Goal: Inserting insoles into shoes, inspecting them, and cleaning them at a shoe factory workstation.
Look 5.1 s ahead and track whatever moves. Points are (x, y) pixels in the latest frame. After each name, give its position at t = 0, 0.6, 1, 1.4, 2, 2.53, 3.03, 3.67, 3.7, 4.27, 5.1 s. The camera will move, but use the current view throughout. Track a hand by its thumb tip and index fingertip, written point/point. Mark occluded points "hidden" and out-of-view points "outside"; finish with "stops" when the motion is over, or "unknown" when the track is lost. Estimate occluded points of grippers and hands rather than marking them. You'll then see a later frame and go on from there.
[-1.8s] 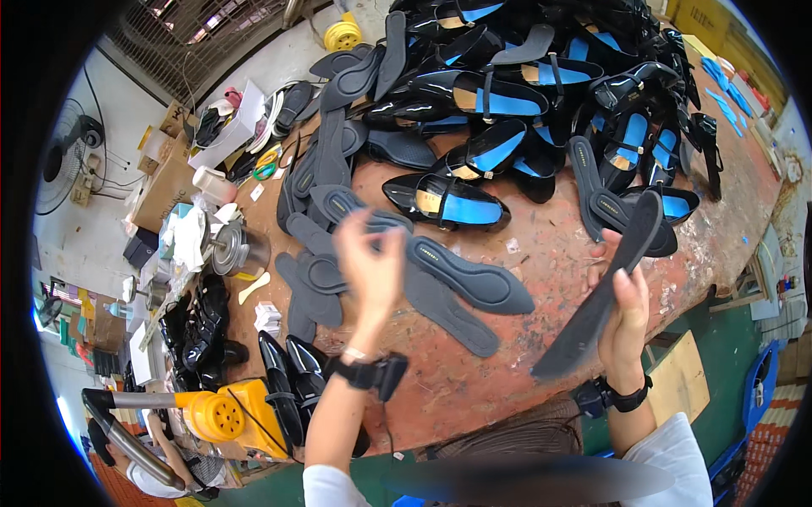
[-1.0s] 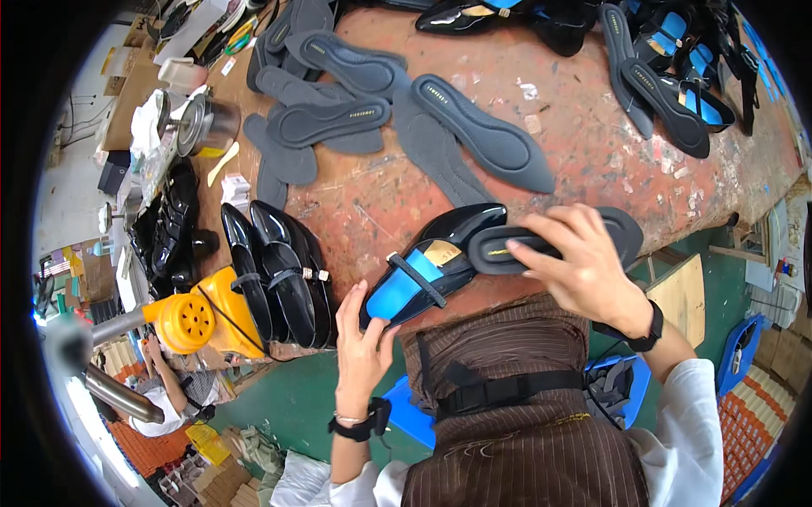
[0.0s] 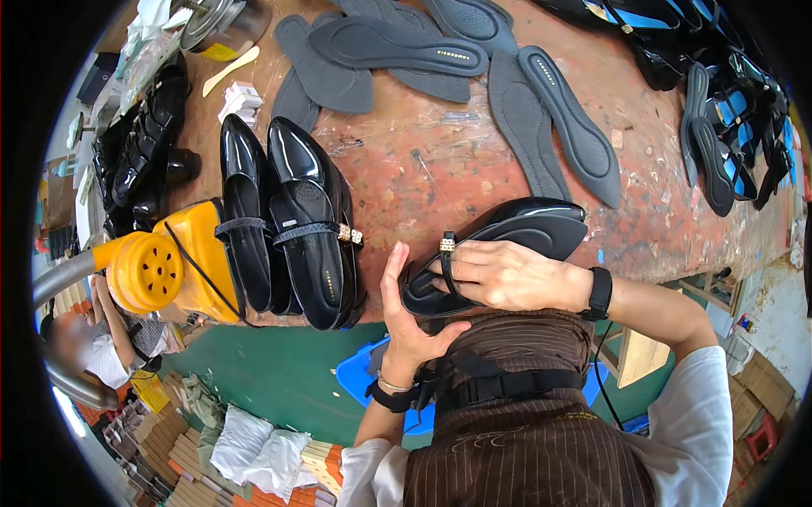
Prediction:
black patent strap shoe: (488, 247) (498, 248) (513, 212) (507, 203) (508, 201) (509, 194) (505, 195) (233, 206) (235, 204) stops
gray insole: (497, 253) (501, 250) (522, 231) (502, 221) (506, 225) (508, 213) (504, 208) (241, 218) (243, 214) (233, 216) (233, 216)
gray insole: (396, 47) (396, 47) (396, 47) (396, 47) (396, 47) (396, 47) (396, 47) (362, 42) (364, 41) (407, 16) (750, 158)
gray insole: (361, 10) (361, 10) (361, 10) (361, 10) (361, 10) (361, 10) (361, 10) (361, 10) (361, 10) outside (343, 32)
gray insole: hidden hidden hidden hidden hidden hidden hidden hidden hidden outside (399, 30)
left hand: (473, 328)/(381, 266) (447, 296)/(424, 281) (520, 308)/(521, 266) (521, 308)/(514, 269) (523, 304)/(518, 261) (526, 295)/(520, 264) (524, 300)/(520, 261) (288, 289)/(264, 279) (294, 291)/(266, 281) (383, 123)/(340, 93) (332, 16)/(330, 3)
right hand: (471, 296)/(451, 275) (482, 296)/(460, 280) (538, 235)/(543, 217) (515, 229)/(494, 188) (514, 205)/(508, 184) (516, 197)/(513, 175) (513, 191)/(509, 186) (409, 65)/(403, 37) (406, 68)/(401, 39) (407, 33)/(410, 30) (760, 197)/(720, 117)

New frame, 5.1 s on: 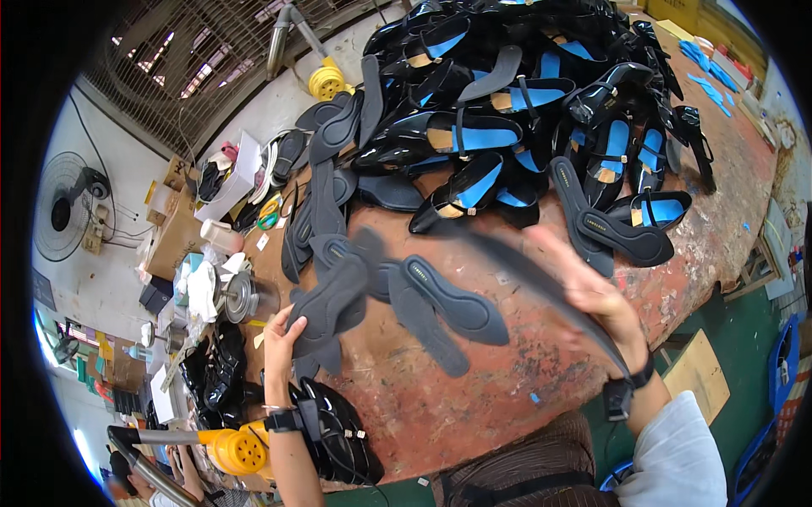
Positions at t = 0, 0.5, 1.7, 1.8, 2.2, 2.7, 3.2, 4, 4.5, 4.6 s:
black patent strap shoe: (459, 193) (461, 200) (447, 426) (446, 428) (445, 428) (449, 425) (458, 394) (460, 391) stops
gray insole: (539, 281) (632, 339) (465, 425) (464, 426) (463, 428) (460, 422) (471, 406) (474, 400) stops
left hand: (304, 318)/(302, 303) (520, 169)/(498, 166) (451, 464)/(363, 463) (451, 465)/(363, 465) (448, 470)/(373, 442) (421, 453)/(406, 445) (499, 453)/(481, 431) (498, 456)/(482, 428) (497, 454)/(484, 432) (499, 458)/(487, 441)
right hand: (575, 297)/(541, 239) (658, 327)/(623, 323) (443, 453)/(429, 445) (441, 455)/(429, 447) (439, 457)/(420, 450) (458, 448)/(440, 440) (479, 434)/(466, 420) (469, 403)/(458, 382) (468, 404)/(459, 372) (464, 391)/(462, 372)

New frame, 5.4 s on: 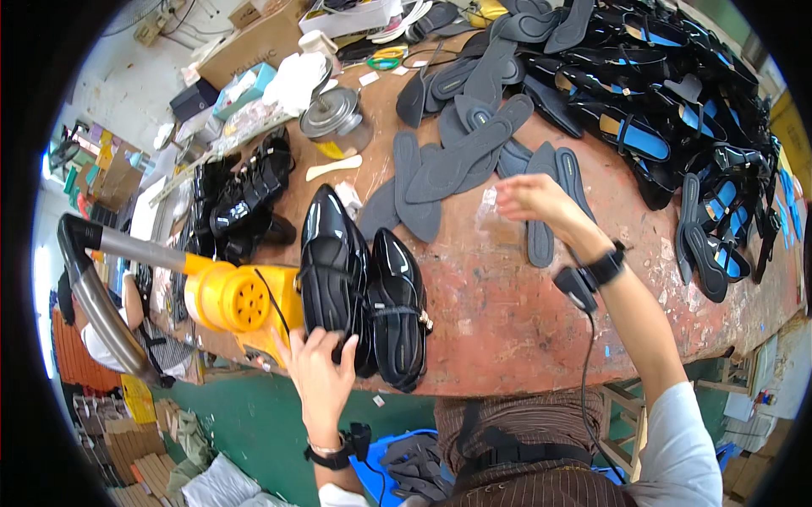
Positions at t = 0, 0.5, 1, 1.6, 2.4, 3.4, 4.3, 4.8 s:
black patent strap shoe: (619, 131) (619, 131) (619, 131) (619, 131) (577, 308) (526, 335) (552, 324) (556, 310)
gray insole: (467, 152) (440, 152) (530, 162) (699, 284) (705, 301) (537, 336) (565, 320) (563, 325)
gray insole: (476, 169) (449, 171) (543, 95) (546, 161) stops
left hand: (351, 339)/(339, 338) (356, 319)/(340, 310) (475, 123)/(469, 123) (485, 129)/(460, 100) (532, 369)/(530, 363) (509, 390)/(438, 331) (525, 392)/(531, 360) (549, 398)/(549, 379)
right hand: (506, 190)/(500, 191) (451, 155)/(458, 172) (539, 138)/(530, 140) (688, 275)/(667, 257) (683, 335)/(686, 308) (508, 372)/(504, 356) (584, 286)/(589, 264) (562, 322)/(561, 290)

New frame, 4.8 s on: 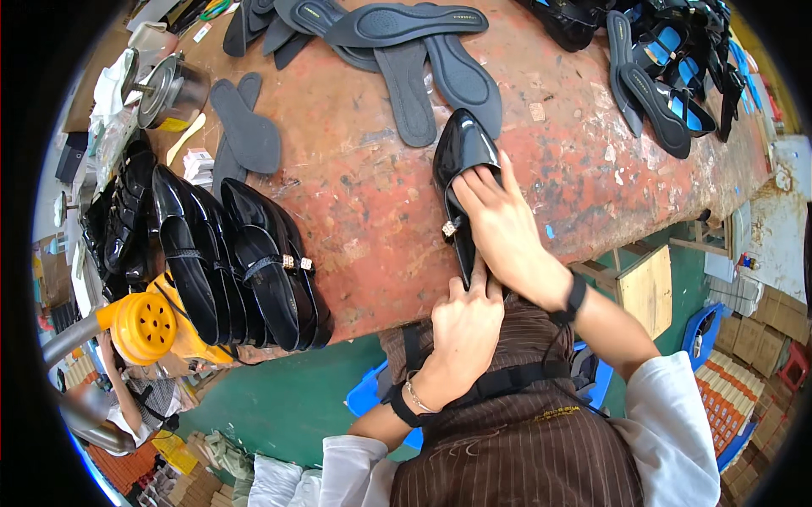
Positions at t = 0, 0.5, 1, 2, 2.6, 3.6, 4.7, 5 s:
black patent strap shoe: (464, 196) (467, 196) (470, 194) (172, 252) (171, 297) hidden hidden hidden
gray insole: (467, 218) (467, 213) (471, 214) (193, 271) (179, 313) hidden hidden hidden
gray insole: (245, 127) (245, 127) (245, 127) (245, 127) (305, 84) (584, 135) (497, 146) (497, 146)
gray insole: (230, 162) (230, 162) (230, 162) (230, 162) (263, 101) (393, 102) stops
tall stack of black shoes: (207, 260) (207, 260) (207, 260) (207, 255) (205, 289) (194, 290) (207, 273) (210, 265)
short stack of black shoes: (274, 264) (274, 264) (274, 264) (274, 264) (274, 264) (274, 264) (287, 250) (284, 174)
left hand: (492, 304)/(485, 282) (484, 312)/(489, 264) (493, 303)/(489, 280) (244, 324)/(223, 316) (252, 328)/(211, 366) (191, 343)/(177, 350) (250, 316)/(198, 337) (256, 316)/(208, 341)
right hand: (473, 210)/(458, 170) (486, 216)/(478, 168) (466, 189)/(470, 181) (276, 128)/(295, 107) (305, 96)/(290, 87) (593, 95)/(557, 86) (318, 274)/(333, 239) (317, 184)/(320, 122)

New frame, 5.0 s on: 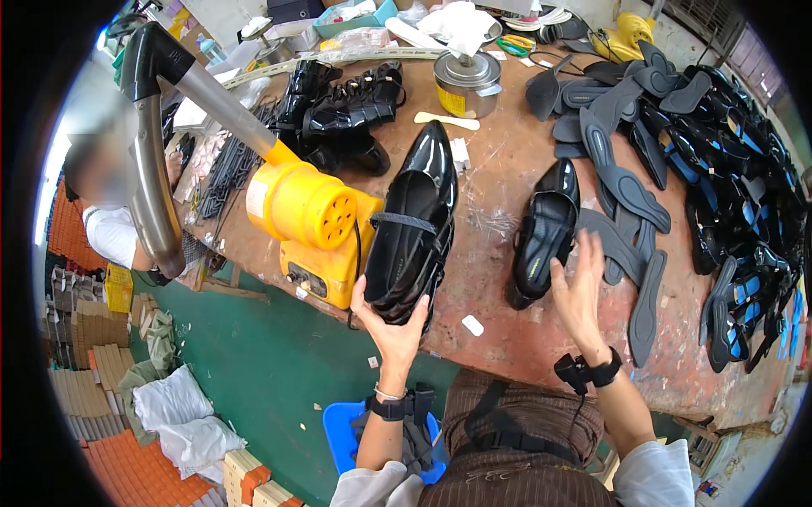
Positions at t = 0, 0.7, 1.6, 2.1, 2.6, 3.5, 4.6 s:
tall stack of black shoes: (411, 228) (452, 256) (282, 370) (277, 348) (257, 322) (241, 315) (213, 333)
left hand: (426, 299)/(359, 277) (394, 281)/(391, 277) (320, 429)/(330, 396) (262, 374)/(276, 346) (238, 343)/(253, 316) (229, 346)/(238, 310) (206, 363)/(206, 314)
right hand: (558, 259)/(588, 228) (465, 301)/(470, 258) (342, 430)/(336, 363) (452, 311)/(440, 304) (485, 299)/(476, 291) (494, 292)/(490, 286) (489, 296)/(487, 287)

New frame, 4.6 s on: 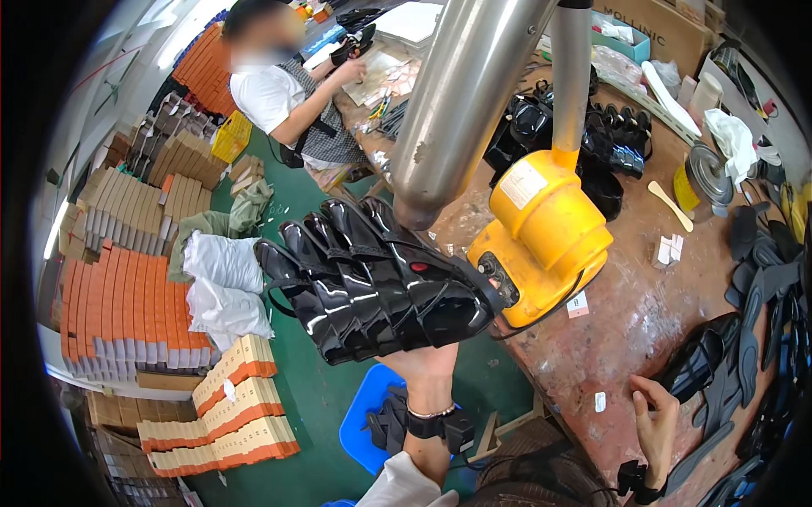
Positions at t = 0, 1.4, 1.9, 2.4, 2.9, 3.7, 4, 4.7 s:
tall stack of black shoes: (378, 285) (415, 367) (407, 298) (386, 323) (403, 276) (404, 294) (392, 339) (541, 377)
left hand: (351, 314)/(382, 260) (410, 408)/(424, 374) (369, 354)/(390, 313) (368, 382)/(390, 341) (365, 324)/(384, 275) (352, 346)/(377, 290) (357, 413)/(377, 368) (472, 439)/(464, 401)
right hand: (637, 393)/(636, 382) (483, 363)/(449, 362) (569, 339)/(550, 344) (615, 353)/(602, 353) (631, 357)/(621, 354) (638, 363)/(629, 362) (639, 367)/(630, 366) (565, 479)/(577, 446)

